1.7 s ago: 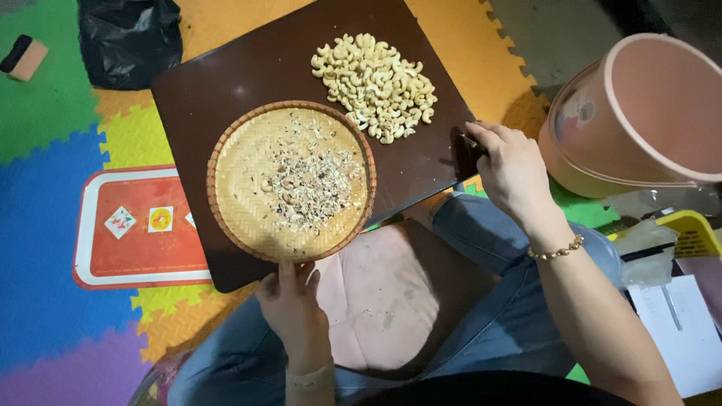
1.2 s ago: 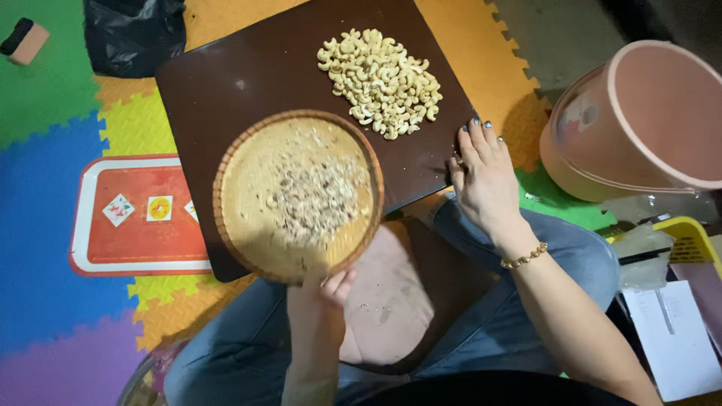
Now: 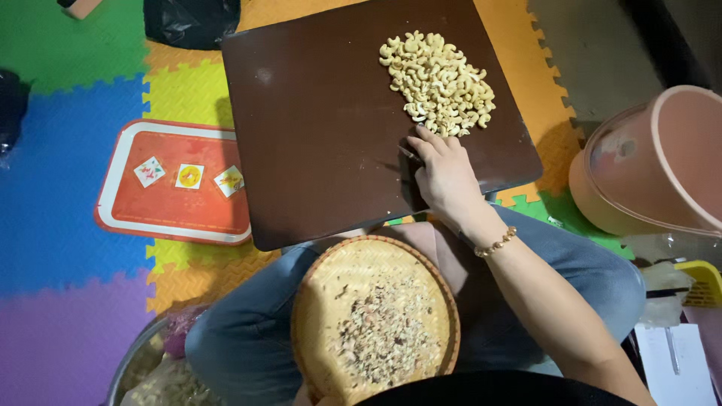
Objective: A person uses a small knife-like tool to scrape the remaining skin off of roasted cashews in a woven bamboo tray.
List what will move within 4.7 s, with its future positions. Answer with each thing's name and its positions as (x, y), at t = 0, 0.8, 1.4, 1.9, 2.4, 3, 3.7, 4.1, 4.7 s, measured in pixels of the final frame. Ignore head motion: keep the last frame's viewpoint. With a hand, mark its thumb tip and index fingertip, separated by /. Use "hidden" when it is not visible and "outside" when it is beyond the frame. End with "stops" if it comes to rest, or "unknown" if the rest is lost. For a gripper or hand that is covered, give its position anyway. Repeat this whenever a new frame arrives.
round woven bamboo tray: (376, 323) (394, 269) (384, 264) (410, 311) (394, 275) (334, 150) (328, 178) stops
small black-handled knife: (411, 156) hidden hidden hidden (554, 265) (607, 273) (483, 265) (466, 265) (465, 265)
left hand: (321, 366)/(328, 367) (377, 327)/(368, 300) (370, 321)/(361, 295) (369, 360)/(364, 329) (352, 347)/(351, 305) (312, 230)/(296, 216) (369, 306)/(374, 297) (380, 300)/(378, 295) (370, 294)/(369, 296)
right hand: (427, 170)/(410, 139) (457, 201)/(425, 172) (380, 257)/(362, 214) (471, 293)/(439, 256) (537, 258)/(521, 227) (581, 254)/(568, 232) (478, 269)/(470, 249) (469, 269)/(465, 255) (466, 267)/(463, 256)

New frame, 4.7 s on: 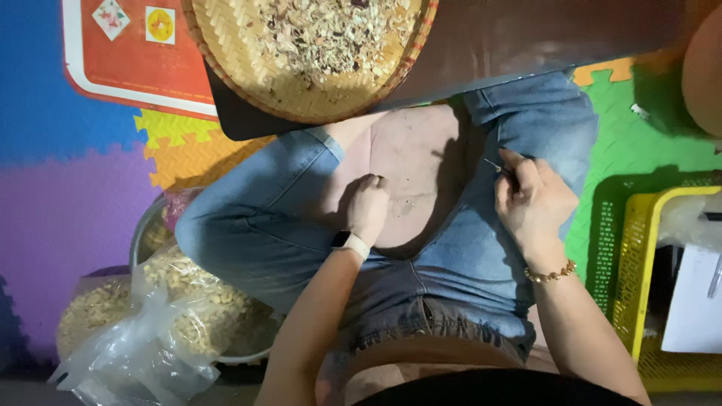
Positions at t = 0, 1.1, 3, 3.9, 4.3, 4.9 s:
left hand: (383, 190)/(381, 191) (271, 69)/(259, 43) (294, 65)/(278, 47) (320, 201)/(320, 209) (328, 188)/(330, 200) (343, 193)/(335, 192)

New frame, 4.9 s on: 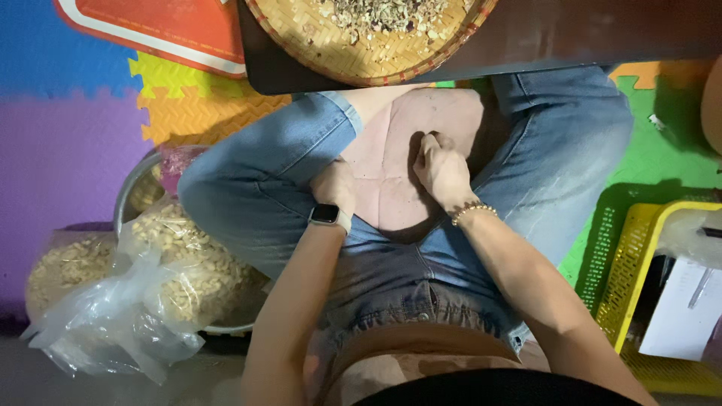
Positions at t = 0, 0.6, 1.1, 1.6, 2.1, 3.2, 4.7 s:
left hand: (347, 171)/(338, 169) (324, 134)/(339, 149) (397, 167)/(400, 163) (411, 177)/(413, 170) (433, 175)/(430, 168) (476, 50)/(460, 44) (456, 204)/(449, 169)
right hand: (423, 157)/(427, 157) (413, 147)/(419, 147) (497, 150)/(518, 156) outside (502, 226)/(492, 217) (564, 218)/(548, 219) (541, 208)/(546, 207)

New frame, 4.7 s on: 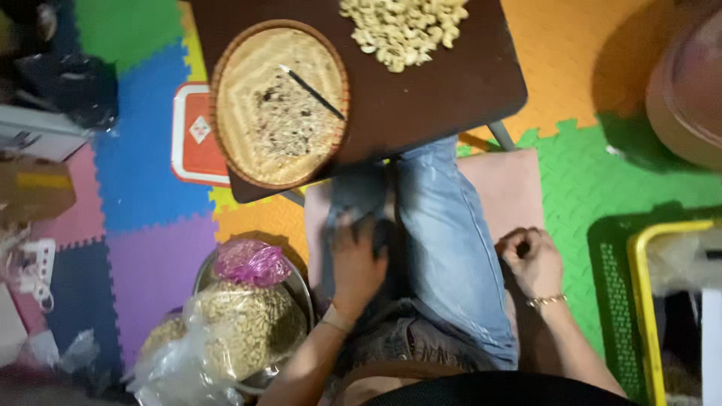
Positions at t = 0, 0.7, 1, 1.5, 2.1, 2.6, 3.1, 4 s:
small black-handled knife: (312, 92) (312, 92) (312, 92) (304, 92) (310, 42) (293, 52) (312, 49) (298, 56)
left hand: (386, 251)/(373, 224) (386, 255)/(384, 243) (373, 263)/(376, 257) (220, 188)/(216, 182) (224, 126)/(212, 108) (263, 97)/(254, 85) (258, 80)/(256, 77) (249, 79)/(247, 75)
right hand: (506, 246)/(512, 244) (493, 223)/(497, 227) (449, 219)/(452, 222) (312, 106)/(307, 97) (323, 69)/(303, 35) (303, 81)/(286, 55) (307, 62)/(302, 48) (293, 64)/(293, 53)

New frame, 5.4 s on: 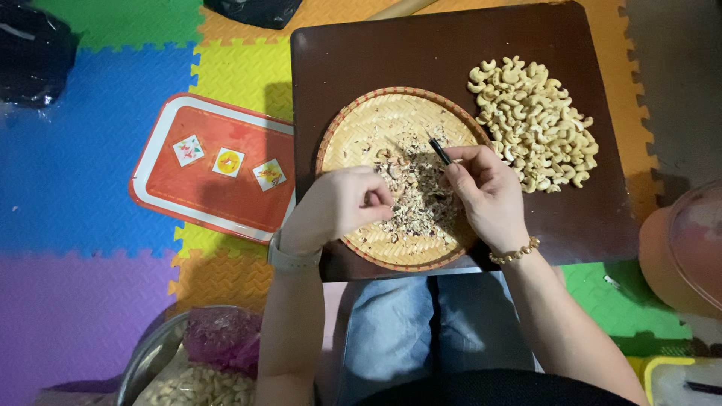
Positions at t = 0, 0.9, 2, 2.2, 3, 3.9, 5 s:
small black-handled knife: (443, 156) (443, 139) (451, 148) (452, 146) (454, 146) (445, 151) (444, 154)
cashew piece: hidden (392, 134) (422, 161) stops
left hand: (390, 210)/(386, 208) (390, 137)/(391, 131) (419, 153)/(420, 153) (420, 160)/(422, 152) (412, 157)/(419, 148) (414, 158)/(411, 167) (417, 156)/(420, 152)
right hand: (450, 165)/(446, 153) (448, 157)/(444, 141) (423, 168)/(432, 157) (426, 164)/(434, 156) (438, 154)/(434, 158) (422, 170)/(430, 164) (434, 167)/(430, 171)

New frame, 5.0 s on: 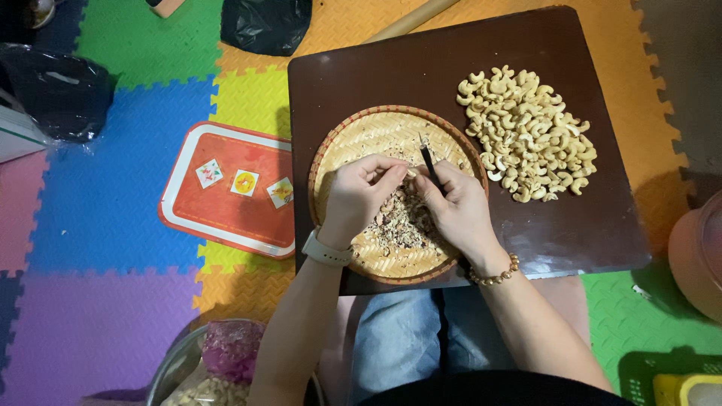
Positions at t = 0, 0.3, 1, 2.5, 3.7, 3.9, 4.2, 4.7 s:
small black-handled knife: (430, 166) (435, 161) (439, 159) (439, 157) (447, 150) (445, 148) (440, 153) (429, 162)
cashew piece: (410, 170) (409, 171) (413, 170) (412, 175) (352, 171) (357, 178) (368, 176) hidden
left hand: (401, 170)/(406, 166) (401, 171)/(404, 171) (407, 180)/(406, 172) (408, 176)/(410, 165) (379, 164)/(378, 163) (385, 178)/(379, 175) (393, 179)/(391, 176) (395, 173)/(400, 170)
right hand: (420, 179)/(417, 183) (416, 173)/(417, 169) (418, 173)/(420, 172) (418, 173)/(420, 169) (435, 164)/(425, 157) (435, 164)/(425, 156) (427, 166)/(421, 157) (413, 175)/(411, 165)

